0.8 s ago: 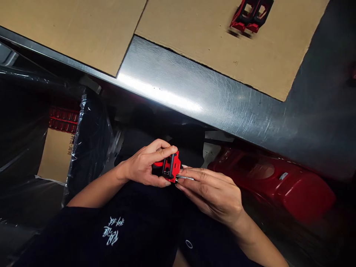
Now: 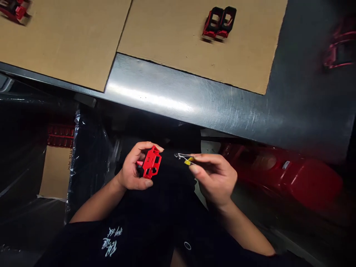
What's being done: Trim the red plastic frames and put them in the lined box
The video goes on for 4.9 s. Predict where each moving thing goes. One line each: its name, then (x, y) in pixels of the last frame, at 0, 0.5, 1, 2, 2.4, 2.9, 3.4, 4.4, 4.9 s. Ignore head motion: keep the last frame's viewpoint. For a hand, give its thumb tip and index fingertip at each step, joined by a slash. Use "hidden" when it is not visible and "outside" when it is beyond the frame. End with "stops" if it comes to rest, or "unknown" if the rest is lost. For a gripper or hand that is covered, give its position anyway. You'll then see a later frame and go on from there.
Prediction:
red and black plastic frames: (151, 162) (165, 172) (166, 173) (170, 174) (167, 175) (165, 175) (165, 173) (184, 173) (184, 173)
metal nail clipper with yellow lever: (185, 158) (180, 154) (178, 152) (177, 155) (177, 157) (176, 158) (177, 154) (180, 151) (180, 148)
left hand: (154, 189)/(155, 146) (165, 203)/(170, 154) (166, 201)/(171, 154) (169, 199)/(175, 156) (167, 200)/(173, 156) (164, 200)/(170, 156) (165, 199)/(171, 155) (180, 189)/(194, 154) (181, 190)/(194, 155)
right hand: (188, 164)/(193, 161) (186, 151)/(180, 150) (181, 148)/(176, 150) (181, 158)/(181, 151) (177, 163)/(180, 157) (177, 167)/(172, 160) (179, 167)/(172, 160) (185, 150)/(175, 159) (187, 153)/(174, 153)

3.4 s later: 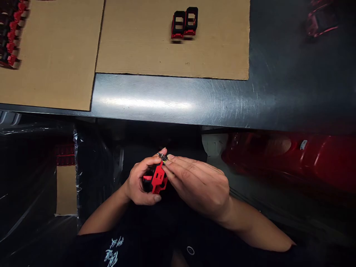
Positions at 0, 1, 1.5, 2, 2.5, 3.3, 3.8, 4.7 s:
red and black plastic frames: (158, 178) (177, 175) (175, 175) (167, 178) (167, 174) (162, 178) (159, 178) (158, 154)
metal nail clipper with yellow lever: (164, 158) (171, 153) (170, 151) (166, 150) (166, 148) (172, 153) (176, 150) (169, 159)
left hand: (160, 204)/(161, 159) (177, 191)/(182, 155) (176, 193)/(182, 155) (169, 209)/(178, 159) (170, 201)/(178, 156) (164, 195)/(171, 160) (157, 193)/(166, 161) (163, 164)/(167, 155)
right hand: (169, 170)/(158, 165) (174, 152)/(169, 162) (176, 154)/(166, 156) (175, 155)/(167, 161) (174, 153)/(167, 159) (176, 153)/(170, 156) (180, 150)/(174, 154) (173, 159)/(168, 161)

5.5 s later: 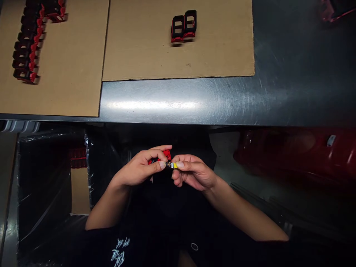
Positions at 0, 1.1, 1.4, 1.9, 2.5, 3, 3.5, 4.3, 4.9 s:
red and black plastic frames: (164, 156) (161, 157) (161, 155) (160, 156) (161, 156) (162, 156) (159, 150) (160, 152) (161, 153)
left hand: (168, 165)/(166, 167) (166, 164)/(161, 169) (167, 163)/(163, 167) (166, 165)/(166, 168) (165, 166)/(164, 169) (168, 166)/(166, 170) (169, 166)/(170, 161) (170, 168)/(168, 167) (164, 165)/(168, 165)
right hand: (176, 163)/(174, 168) (173, 165)/(171, 169) (174, 164)/(169, 167) (173, 165)/(170, 168) (172, 166)/(171, 170) (174, 167)/(171, 168) (169, 171)/(172, 160) (169, 174)/(169, 174) (179, 171)/(172, 164)

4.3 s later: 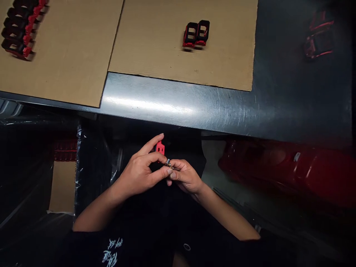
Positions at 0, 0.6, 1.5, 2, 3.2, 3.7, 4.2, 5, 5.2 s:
red and black plastic frames: (160, 151) (160, 152) (160, 162) (161, 165) (157, 165) (165, 172) (166, 173) (166, 175) (167, 176)
metal nail clipper with yellow lever: (170, 165) (177, 163) (177, 170) (183, 166) (195, 98) stops
left hand: (169, 167)/(166, 166) (163, 164)/(167, 165) (161, 180)/(157, 160) (163, 185)/(158, 158) (165, 178)/(152, 159) (167, 183)/(163, 174) (167, 181)/(166, 173) (167, 183)/(167, 174) (167, 183)/(168, 176)
right hand: (168, 174)/(166, 173) (178, 171)/(170, 164) (176, 178)/(172, 168) (184, 175)/(176, 167) (180, 146)/(178, 145) (168, 169)/(163, 171) (170, 171)/(163, 175) (169, 173)/(167, 180) (167, 173)/(165, 178)

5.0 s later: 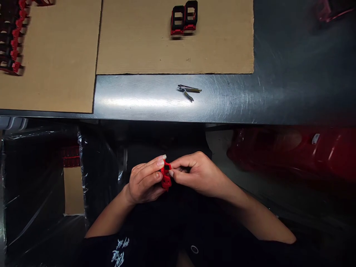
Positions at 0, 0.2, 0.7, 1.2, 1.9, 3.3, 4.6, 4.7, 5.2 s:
left hand: (168, 182)/(165, 175) (169, 182)/(167, 176) (169, 184)/(165, 174) (169, 184)/(162, 171) (170, 184)/(163, 170) (171, 183)/(166, 166) (171, 186)/(168, 166) stops
right hand: (169, 172)/(168, 180) (167, 172)/(166, 177) (168, 173)/(167, 179) (173, 174)/(165, 179) (172, 171)/(166, 172) (171, 165)/(167, 169) (171, 167)/(169, 172) stops

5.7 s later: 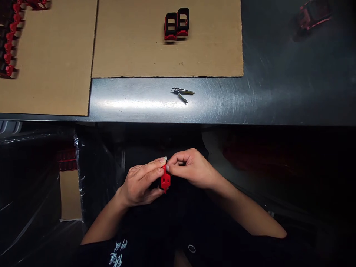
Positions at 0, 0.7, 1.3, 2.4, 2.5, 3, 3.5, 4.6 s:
red and black plastic frames: (166, 178) (161, 175) (154, 169) (155, 163) (155, 163) (154, 159) (136, 177) hidden
left hand: (167, 188)/(166, 168) (166, 188)/(159, 165) (161, 189)/(146, 153) (163, 178)/(152, 154) (164, 177)/(151, 154) (146, 167)/(145, 157) (133, 190)/(137, 173) unknown
right hand: (167, 169)/(167, 173) (175, 162)/(168, 162) (174, 154)/(170, 156) (161, 176)/(158, 172) (161, 176)/(160, 171) (160, 165)/(161, 159) (140, 174)/(139, 163) (146, 160)/(149, 158)

